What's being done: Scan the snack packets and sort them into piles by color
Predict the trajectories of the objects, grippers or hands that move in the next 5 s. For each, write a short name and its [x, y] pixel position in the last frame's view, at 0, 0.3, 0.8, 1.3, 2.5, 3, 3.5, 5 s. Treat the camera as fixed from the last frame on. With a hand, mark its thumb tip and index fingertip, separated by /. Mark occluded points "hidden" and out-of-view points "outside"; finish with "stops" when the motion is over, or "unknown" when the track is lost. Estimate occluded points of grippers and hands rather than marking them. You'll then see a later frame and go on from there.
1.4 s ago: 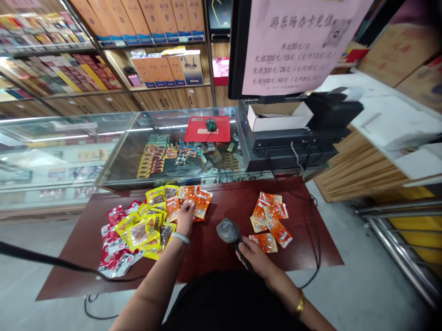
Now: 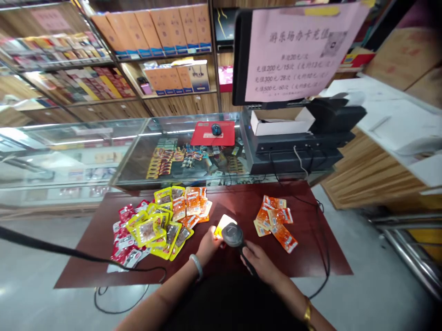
handheld barcode scanner: [234, 238] [230, 237] [266, 238] [279, 247] [237, 244] [262, 254] [251, 242] [261, 253]
orange snack packet: [224, 227] [188, 212] hidden hidden hidden hidden hidden hidden
orange snack packet: [262, 225] [262, 225] [262, 225] [269, 221] [200, 207] hidden hidden hidden
orange snack packet: hidden hidden hidden hidden [265, 216] [269, 213] [240, 206] hidden
left hand: [224, 238]/[219, 235] [195, 218]/[183, 214] [258, 216]/[257, 209] [272, 215]/[270, 210] [210, 214]/[205, 205] [265, 218]/[257, 210] [237, 209]/[232, 207] [267, 229]/[262, 216]
right hand: [244, 248]/[237, 250] [240, 247]/[238, 252] [273, 249]/[264, 248] [286, 259]/[276, 257] [245, 256]/[241, 259] [271, 269]/[262, 267] [257, 254]/[252, 256] [268, 266]/[260, 262]

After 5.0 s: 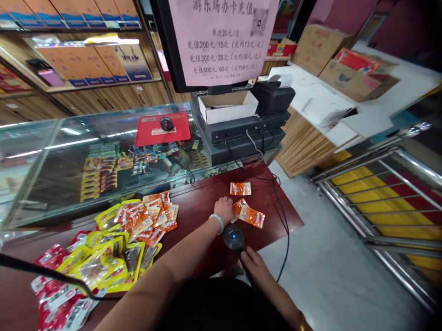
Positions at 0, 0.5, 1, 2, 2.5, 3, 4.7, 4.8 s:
handheld barcode scanner: [235, 241] [222, 238] [200, 242] [235, 244] [219, 233] [198, 236] [169, 239] [167, 239]
orange snack packet: [238, 210] [208, 208] [148, 223] hidden hidden hidden hidden hidden
orange snack packet: [252, 217] [252, 217] [252, 217] [251, 220] [203, 206] [131, 219] hidden hidden
orange snack packet: [240, 188] [240, 188] [240, 188] [240, 188] [240, 188] [240, 188] [161, 228] [159, 229]
left hand: [238, 215]/[232, 205] [206, 210]/[202, 211] [149, 221]/[147, 224] [246, 221]/[245, 214] [203, 211]/[199, 210] [145, 222]/[136, 223] unknown
right hand: [241, 252]/[235, 249] [229, 248]/[227, 253] [208, 252]/[205, 253] [241, 253]/[237, 255] [226, 241]/[224, 246] [207, 244]/[206, 247] [176, 245]/[178, 249] [174, 247]/[176, 251]

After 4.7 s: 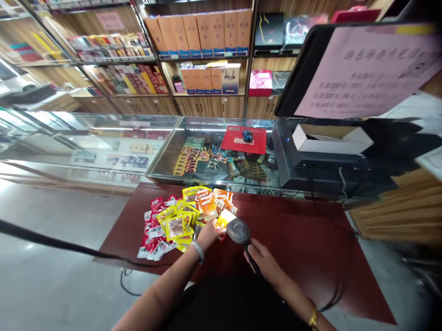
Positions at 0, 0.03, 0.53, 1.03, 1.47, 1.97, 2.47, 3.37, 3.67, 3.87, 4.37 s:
handheld barcode scanner: [240, 234] [238, 234] [235, 237] [233, 242] [244, 243] [263, 234] [281, 239] [260, 234] [263, 234] [263, 235] [268, 238]
orange snack packet: [224, 219] [223, 219] [212, 217] [212, 217] hidden hidden hidden hidden hidden hidden hidden
orange snack packet: hidden hidden hidden hidden [205, 203] [250, 218] [293, 213] stops
orange snack packet: hidden hidden hidden hidden hidden hidden hidden [237, 213] [243, 216] [238, 224] [245, 229]
right hand: [248, 245]/[243, 248] [246, 245]/[241, 248] [240, 248]/[237, 249] [239, 255]/[235, 256] [250, 256]/[249, 262] [271, 245]/[265, 252] [288, 251]/[281, 257] [266, 245]/[264, 253] [270, 246]/[267, 255] [270, 247]/[268, 256] [274, 250]/[271, 259]

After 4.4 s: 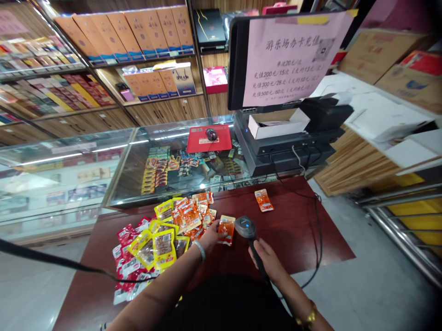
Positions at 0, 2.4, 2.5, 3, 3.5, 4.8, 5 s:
handheld barcode scanner: [247, 231] [251, 231] [251, 233] [245, 238] [247, 241] [253, 238] [247, 238]
orange snack packet: [226, 230] [265, 213] stops
orange snack packet: hidden [232, 212] [228, 220] [232, 221] [241, 221] [252, 208] [252, 208]
left hand: [230, 235]/[226, 224] [221, 219]/[223, 217] [217, 224]/[221, 225] [224, 221]/[218, 213] [236, 218]/[233, 219] [239, 214]/[235, 206] [212, 217]/[203, 207]
right hand: [253, 241]/[254, 250] [257, 241]/[256, 250] [257, 242]/[257, 251] [251, 247]/[252, 256] [255, 252]/[253, 260] [260, 250]/[257, 253] [254, 249]/[253, 254]

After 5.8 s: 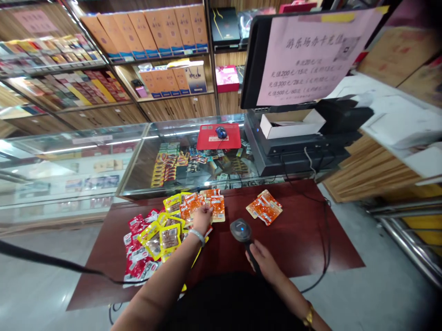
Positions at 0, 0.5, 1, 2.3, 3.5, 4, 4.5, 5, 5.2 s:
handheld barcode scanner: [242, 234] [251, 237] [244, 235] [234, 227] [242, 234] [247, 226] [249, 230] [242, 230] [243, 228]
orange snack packet: [218, 209] [253, 209] [264, 218] stops
orange snack packet: hidden hidden [190, 203] hidden [261, 190] stops
orange snack packet: hidden hidden hidden hidden [198, 201] [231, 199] [261, 202] stops
orange snack packet: hidden hidden hidden hidden hidden hidden hidden [211, 211] [221, 210]
left hand: [212, 208]/[211, 213] [244, 210]/[242, 211] [192, 209]/[181, 209] unknown
right hand: [250, 244]/[251, 253] [257, 247]/[256, 255] [250, 245]/[252, 254] [241, 236]/[241, 244] [249, 243]/[248, 250] [254, 236]/[252, 243] [256, 239]/[255, 246] [249, 239]/[248, 246] [250, 237]/[249, 244]

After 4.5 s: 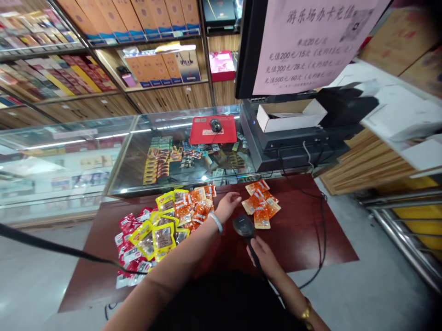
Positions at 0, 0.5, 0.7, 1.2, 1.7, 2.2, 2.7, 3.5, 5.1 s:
handheld barcode scanner: [244, 229] [237, 229] [238, 227] [247, 223] [247, 229] [241, 229] [241, 228] [252, 227] [254, 228]
orange snack packet: hidden [205, 209] [216, 208] [233, 209] [259, 205] [259, 205] [259, 205] hidden hidden
orange snack packet: hidden hidden hidden hidden hidden [191, 196] [198, 195] [250, 199] [258, 202]
left hand: [238, 199]/[237, 196] [206, 215]/[198, 209] [216, 214]/[210, 209] [233, 217]/[229, 213] [235, 205]/[234, 198] [196, 199]/[192, 192] [203, 197]/[199, 193] [246, 208]/[244, 203] [243, 202]/[240, 199]
right hand: [251, 238]/[250, 244] [244, 239]/[243, 245] [245, 236]/[244, 243] [253, 233]/[251, 239] [253, 238]/[251, 244] [247, 239]/[247, 245] [247, 238]/[247, 244] [258, 238]/[255, 244] [260, 239]/[256, 243]

